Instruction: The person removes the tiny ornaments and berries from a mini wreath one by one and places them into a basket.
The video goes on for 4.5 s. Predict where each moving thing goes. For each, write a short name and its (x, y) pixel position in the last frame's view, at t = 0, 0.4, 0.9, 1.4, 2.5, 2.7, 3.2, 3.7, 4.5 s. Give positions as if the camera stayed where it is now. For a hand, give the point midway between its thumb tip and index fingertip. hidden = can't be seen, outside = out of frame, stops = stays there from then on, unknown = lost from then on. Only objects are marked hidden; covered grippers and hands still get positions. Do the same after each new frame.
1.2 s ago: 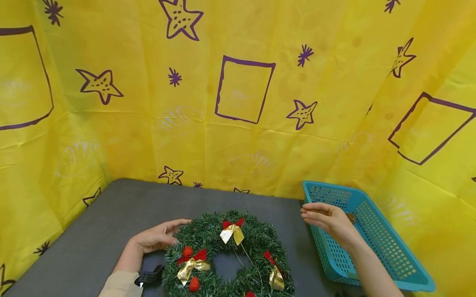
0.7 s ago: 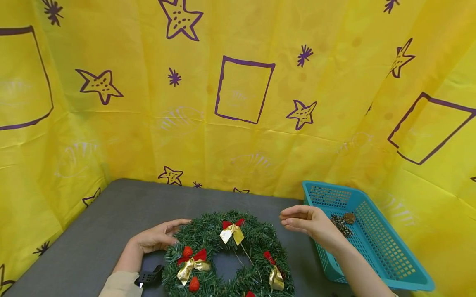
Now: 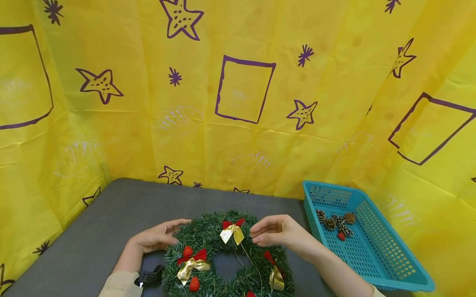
small red ornament: (194, 285) (194, 285) (194, 285) (194, 285) (194, 284) (194, 284) (194, 282) (203, 270) (221, 244)
right hand: (252, 237) (233, 244) (207, 257) (190, 270) (190, 284) (189, 285) (190, 283) (199, 272) (217, 246)

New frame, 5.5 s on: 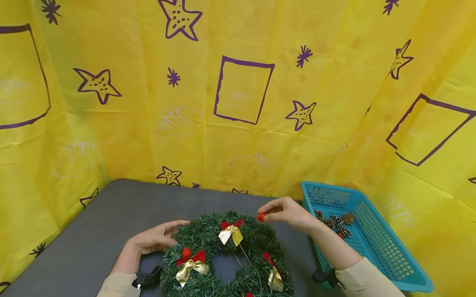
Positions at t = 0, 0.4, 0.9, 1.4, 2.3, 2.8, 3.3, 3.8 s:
small red ornament: (261, 217) (275, 207) (291, 197) (309, 190) (327, 198) (334, 204) (325, 230) (325, 230)
right hand: (258, 217) (272, 209) (291, 197) (309, 191) (327, 197) (334, 204) (335, 208) (336, 207)

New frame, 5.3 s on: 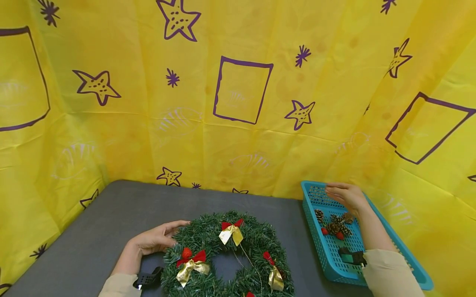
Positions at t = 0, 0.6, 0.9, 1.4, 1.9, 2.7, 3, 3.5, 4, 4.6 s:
right hand: (324, 186) (310, 184) (301, 185) (283, 189) (266, 197) (245, 202) (233, 206) (203, 220) (182, 238) (180, 251)

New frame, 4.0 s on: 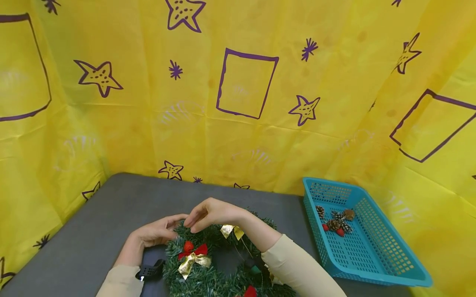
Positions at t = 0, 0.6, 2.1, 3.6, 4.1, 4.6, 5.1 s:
small red ornament: (188, 246) (188, 246) (191, 237) (247, 200) (270, 191) (296, 186) (317, 190)
right hand: (184, 232) (182, 245) (187, 240) (243, 201) (268, 191) (295, 186) (316, 190)

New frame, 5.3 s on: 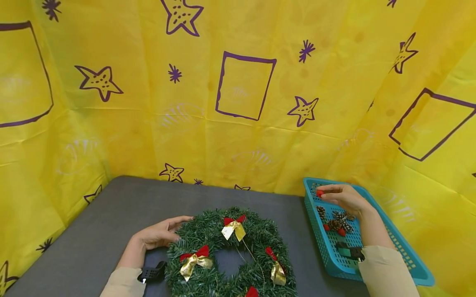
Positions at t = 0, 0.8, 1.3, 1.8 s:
small red ornament: (320, 193) (327, 203) (338, 217) (338, 217)
right hand: (319, 194) (326, 204) stops

